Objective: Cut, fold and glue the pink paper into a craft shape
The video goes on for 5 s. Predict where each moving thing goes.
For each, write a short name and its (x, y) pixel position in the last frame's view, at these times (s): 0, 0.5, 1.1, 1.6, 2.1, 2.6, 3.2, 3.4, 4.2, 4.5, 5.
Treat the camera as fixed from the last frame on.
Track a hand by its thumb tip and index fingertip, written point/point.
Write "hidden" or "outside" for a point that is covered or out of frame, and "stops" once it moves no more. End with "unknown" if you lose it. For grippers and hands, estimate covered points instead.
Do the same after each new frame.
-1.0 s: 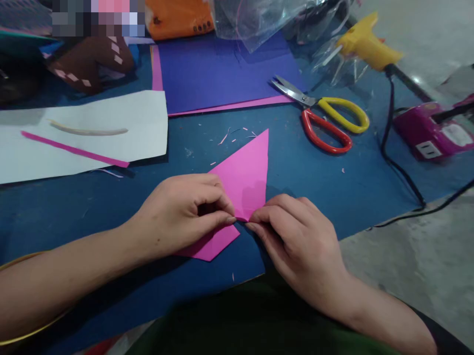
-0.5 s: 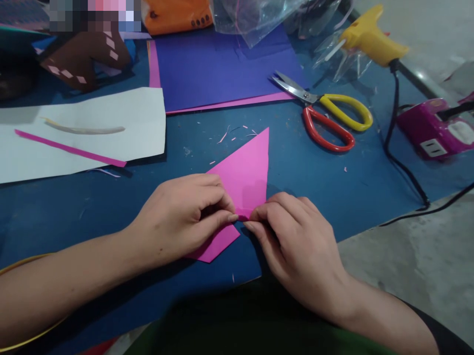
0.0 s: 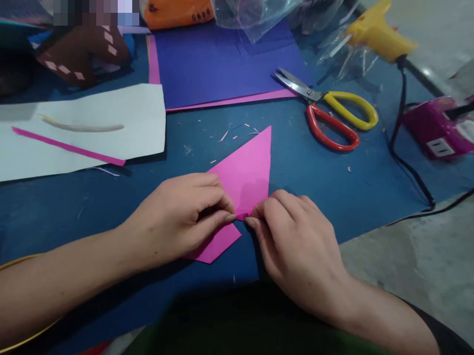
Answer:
folded pink paper: (237, 189) (235, 194) (229, 197) (218, 197) (204, 202) (151, 190) (185, 172) (165, 178) (95, 183) (59, 187) (46, 182)
red and yellow scissors: (325, 107) (325, 107) (325, 107) (325, 107) (325, 107) (325, 107) (325, 107) (325, 107) (331, 118) hidden hidden
left hand: (235, 211)/(229, 219) (226, 198)/(226, 209) (215, 189)/(223, 183) (224, 234)/(215, 222) (202, 255)/(184, 311) (161, 222)/(159, 214) (201, 203)/(191, 189) (187, 205)/(170, 180) (128, 214)/(112, 187) (102, 210)/(87, 189) (101, 214)/(73, 190)
right hand: (252, 215)/(258, 228) (252, 216)/(257, 227) (252, 222)/(257, 228) (236, 215)/(245, 227) (246, 215)/(247, 221) (223, 224)/(219, 229) (231, 242)/(218, 225) (297, 183)/(291, 168) (331, 134)/(326, 109) unknown

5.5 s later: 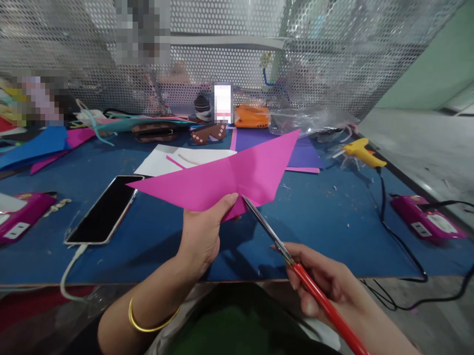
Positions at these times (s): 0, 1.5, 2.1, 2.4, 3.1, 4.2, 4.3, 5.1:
folded pink paper: (226, 180) (231, 187) (233, 187) (234, 187) stops
red and yellow scissors: (298, 268) (277, 254) (273, 253) (273, 253) (274, 253) (276, 253) stops
left hand: (239, 192)/(224, 181) (244, 200)/(234, 193) (244, 198)/(235, 192) (244, 199)/(234, 193) (246, 200)/(241, 199) (250, 200)/(240, 196) (249, 200)/(239, 196) (246, 198)/(236, 190)
right hand: (288, 294)/(272, 249) (267, 268)/(259, 236) (268, 265)/(255, 237) (268, 265)/(254, 236) (269, 264)/(255, 235) (269, 264)/(256, 234) (269, 264)/(257, 234) (291, 288)/(265, 239)

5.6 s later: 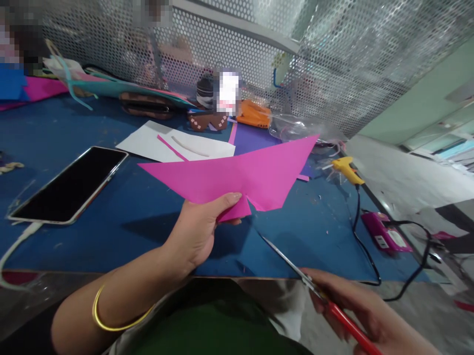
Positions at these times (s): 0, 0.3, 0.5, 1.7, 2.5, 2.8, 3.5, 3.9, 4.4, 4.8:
folded pink paper: (236, 179) (238, 185) (238, 186) (236, 221) (250, 215) (251, 215) stops
red and yellow scissors: (324, 298) (331, 238) (316, 206) stops
left hand: (244, 192)/(233, 187) (248, 195)/(237, 196) (248, 197)/(235, 198) (244, 278)/(254, 278) (253, 230)/(253, 231) (254, 230)/(253, 231) (253, 225)/(249, 230) (255, 226)/(247, 228) (251, 223)/(246, 227) (259, 227)/(245, 227)
right hand: (331, 338)/(307, 272) (323, 242)/(323, 221) (311, 208)/(312, 193) (269, 233)/(255, 229) (264, 234)/(256, 234) (263, 228)/(258, 234) (264, 229)/(262, 238) stops

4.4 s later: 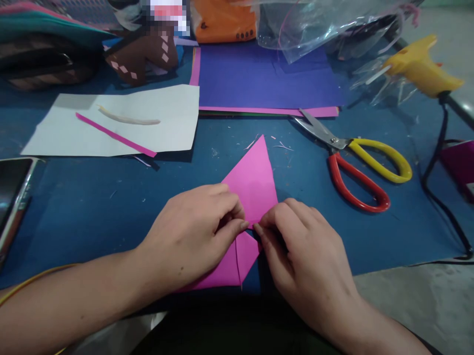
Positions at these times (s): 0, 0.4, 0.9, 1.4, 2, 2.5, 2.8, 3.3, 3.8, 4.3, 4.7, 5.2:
folded pink paper: (243, 205) (244, 206) (245, 206) (245, 205) (246, 210) (246, 207) (246, 207) (247, 208) (250, 207) (246, 207) (244, 209) (236, 212)
left hand: (242, 217)/(235, 226) (254, 223)/(233, 226) (244, 219)/(232, 228) (242, 218)/(232, 228) (246, 220)/(232, 228) (246, 220)/(232, 227) (246, 219)/(232, 228) (258, 222)/(231, 228) (249, 218)/(230, 226) (248, 220)/(229, 228) (240, 227)/(241, 226) (246, 263)/(255, 235)
right hand: (265, 225)/(266, 239) (264, 226)/(265, 238) (266, 224)/(265, 236) (265, 225)/(265, 237) (280, 221)/(278, 222) (268, 225)/(274, 238) (271, 222)/(276, 239) (283, 227)/(294, 240) (261, 286)/(255, 241) (264, 274)/(254, 239) (273, 275)/(257, 239) (293, 268)/(280, 242)

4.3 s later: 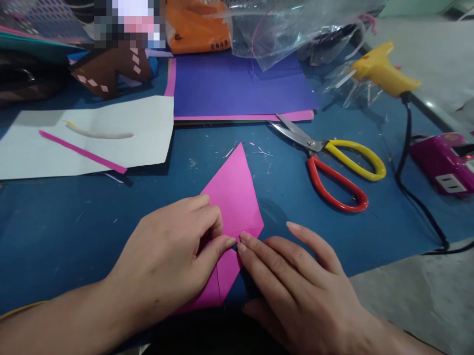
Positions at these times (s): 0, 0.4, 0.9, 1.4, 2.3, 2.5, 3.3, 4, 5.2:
folded pink paper: (227, 219) (224, 223) (215, 226) (212, 221) (216, 222) (216, 226) (217, 222) (210, 229) (211, 224)
left hand: (230, 232)/(210, 244) (218, 244)/(222, 241) (228, 282)/(236, 249) (233, 294)/(240, 252) (227, 283)/(232, 247) (233, 290)/(222, 250) (234, 282)/(231, 249) (245, 304)/(246, 254) (247, 300)/(250, 249)
right hand: (246, 293)/(236, 253) (256, 292)/(238, 254) (275, 284)/(261, 255) (243, 287)/(224, 254) (258, 271)/(240, 244) (257, 274)/(240, 245) (256, 273)/(242, 244) (281, 273)/(266, 244) (257, 282)/(248, 243)

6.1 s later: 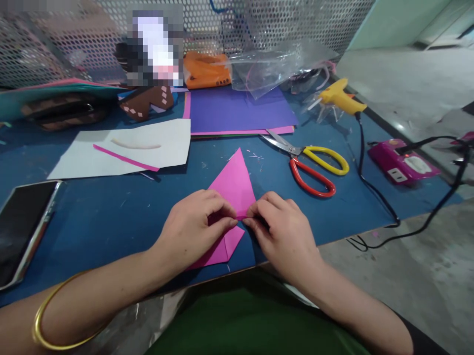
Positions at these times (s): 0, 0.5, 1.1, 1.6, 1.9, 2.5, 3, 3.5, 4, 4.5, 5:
left hand: (236, 216)/(234, 220) (237, 211)/(230, 221) (236, 210)/(230, 220) (234, 212)/(228, 220) (231, 212)/(231, 215) (230, 243)/(233, 227) (237, 244)/(236, 223) (241, 251)/(244, 222) (243, 258)/(244, 229) (242, 252)/(241, 227) (233, 248)/(233, 228)
right hand: (251, 215)/(249, 221) (249, 215)/(251, 219) (254, 210)/(253, 219) (252, 213)/(254, 220) (253, 212)/(254, 215) (253, 211)/(253, 216) (252, 210)/(254, 215) (253, 210)/(254, 212) (257, 244)/(242, 225) (252, 243)/(242, 222) (239, 246)/(235, 229)

